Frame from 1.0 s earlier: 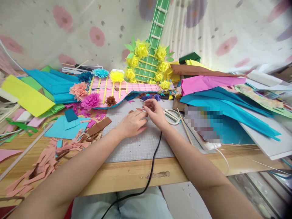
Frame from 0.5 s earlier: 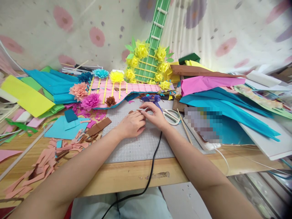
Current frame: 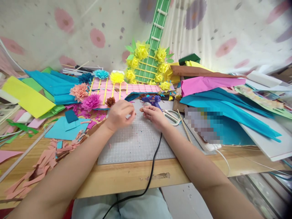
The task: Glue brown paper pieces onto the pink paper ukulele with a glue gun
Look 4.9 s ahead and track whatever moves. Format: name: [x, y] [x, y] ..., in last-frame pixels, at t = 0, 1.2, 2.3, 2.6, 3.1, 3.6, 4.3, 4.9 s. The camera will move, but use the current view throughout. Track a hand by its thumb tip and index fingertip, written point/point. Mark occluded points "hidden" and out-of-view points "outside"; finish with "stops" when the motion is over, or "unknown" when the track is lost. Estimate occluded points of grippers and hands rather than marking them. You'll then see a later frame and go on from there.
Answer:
small brown paper piece: [141, 109] [116, 103] [112, 103] hidden hidden hidden hidden hidden
left hand: [134, 111]/[134, 113] [112, 103]/[113, 104] [113, 102]/[112, 105] [113, 102]/[112, 104] [112, 99]/[112, 101] [133, 113]/[134, 112] [131, 113]/[129, 114] [133, 113]/[131, 114]
right hand: [142, 109]/[142, 109] [117, 102]/[120, 103] [116, 101]/[117, 100] [117, 102]/[119, 100] [121, 97]/[122, 94] [163, 94]/[163, 98] [150, 105]/[154, 105] [150, 104]/[153, 105]

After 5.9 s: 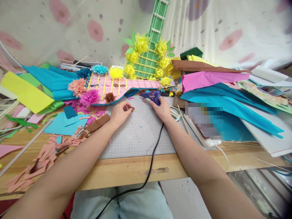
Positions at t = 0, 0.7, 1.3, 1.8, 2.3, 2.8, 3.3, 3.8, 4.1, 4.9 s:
blue hot glue gun: [154, 96] [154, 95] [158, 95] [151, 104] [149, 104] [150, 104] [149, 105] [156, 99] stops
small brown paper piece: [133, 109] [133, 110] [128, 104] [127, 106] [128, 106] [128, 106] [128, 106] [130, 105] [97, 88] [98, 93]
left hand: [132, 109]/[131, 109] [132, 109]/[131, 109] [128, 105]/[128, 105] [127, 104]/[124, 104] [128, 105]/[125, 106] [129, 105]/[126, 106] [129, 105]/[126, 106] [130, 104]/[126, 104] [97, 88]/[93, 83] [98, 93]/[96, 91]
right hand: [150, 101]/[153, 101] [150, 101]/[153, 101] [152, 98]/[155, 98] [143, 108]/[147, 111] [143, 108]/[145, 110] [143, 108]/[146, 111] [143, 109]/[146, 111] [148, 102]/[152, 106] [149, 102]/[157, 97] [104, 101]/[106, 84]

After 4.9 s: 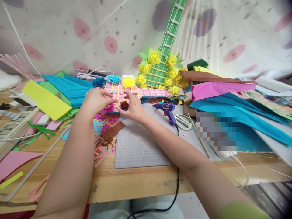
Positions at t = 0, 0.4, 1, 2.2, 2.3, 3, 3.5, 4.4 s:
small brown paper piece: [115, 101] [115, 101] [122, 109] hidden hidden hidden hidden hidden
left hand: [115, 102]/[113, 99] [115, 101]/[111, 97] [118, 108]/[117, 102] [120, 109]/[120, 104] [121, 109]/[120, 104] [122, 106]/[122, 107] [122, 101]/[122, 105] [120, 104]/[120, 104]
right hand: [120, 109]/[122, 93] [122, 106]/[122, 94] [126, 107]/[126, 98] [129, 110]/[126, 101] stops

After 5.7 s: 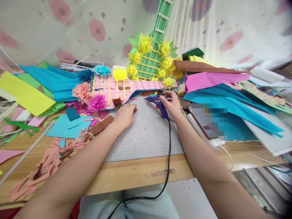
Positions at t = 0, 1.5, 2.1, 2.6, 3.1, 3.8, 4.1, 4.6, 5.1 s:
left hand: [132, 112]/[137, 109] [134, 111]/[130, 102] [134, 111]/[129, 101] [134, 111]/[129, 102] [134, 111]/[129, 102] [135, 111]/[131, 102] [137, 110]/[134, 101] [136, 108]/[131, 101] [137, 106]/[129, 104]
right hand: [161, 94]/[163, 93] [150, 109]/[154, 110] [150, 110]/[151, 110] [150, 111]/[150, 107] [149, 111]/[151, 109] [149, 109]/[151, 109] [150, 103]/[152, 103] [155, 98]/[165, 91] [143, 106]/[148, 99]

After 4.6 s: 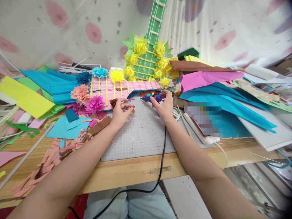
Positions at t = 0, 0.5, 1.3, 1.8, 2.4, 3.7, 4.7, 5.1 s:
small brown paper piece: [133, 109] [133, 107] [135, 106] [138, 104] [122, 110] [117, 106] stops
left hand: [133, 109]/[128, 102] [134, 106]/[126, 105] [134, 107]/[127, 106] [127, 100]/[121, 95] [115, 113]/[115, 98] [113, 105]/[114, 99] [117, 102]/[119, 101] [117, 102]/[118, 101]
right hand: [151, 98]/[161, 91] [139, 106]/[144, 100] [135, 106]/[138, 107] [138, 104]/[141, 106] [123, 111]/[123, 111] [120, 109]/[120, 109] [119, 107]/[120, 108] [118, 106]/[119, 108]

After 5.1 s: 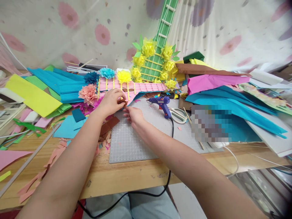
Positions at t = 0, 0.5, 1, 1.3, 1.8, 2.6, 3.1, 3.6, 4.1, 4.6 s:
small brown paper piece: [139, 112] [139, 112] [139, 112] [139, 112] [139, 112] [141, 112] [140, 110] [147, 111] [146, 116] [144, 114]
left hand: [124, 103]/[126, 101] [123, 101]/[124, 101] [119, 96]/[120, 95] [118, 96]/[119, 95] [119, 93]/[121, 90] [138, 113]/[141, 113] [138, 113]/[142, 110] [147, 110]/[143, 109] [145, 107]/[145, 111] [146, 112]/[141, 109]
right hand: [125, 107]/[127, 108] [128, 107]/[126, 108] [129, 109]/[126, 107] [127, 110]/[124, 107] [152, 98]/[149, 95] [157, 105]/[161, 101] [156, 105]/[160, 105] [151, 111]/[155, 103] [151, 112]/[152, 103] [163, 103]/[172, 94]

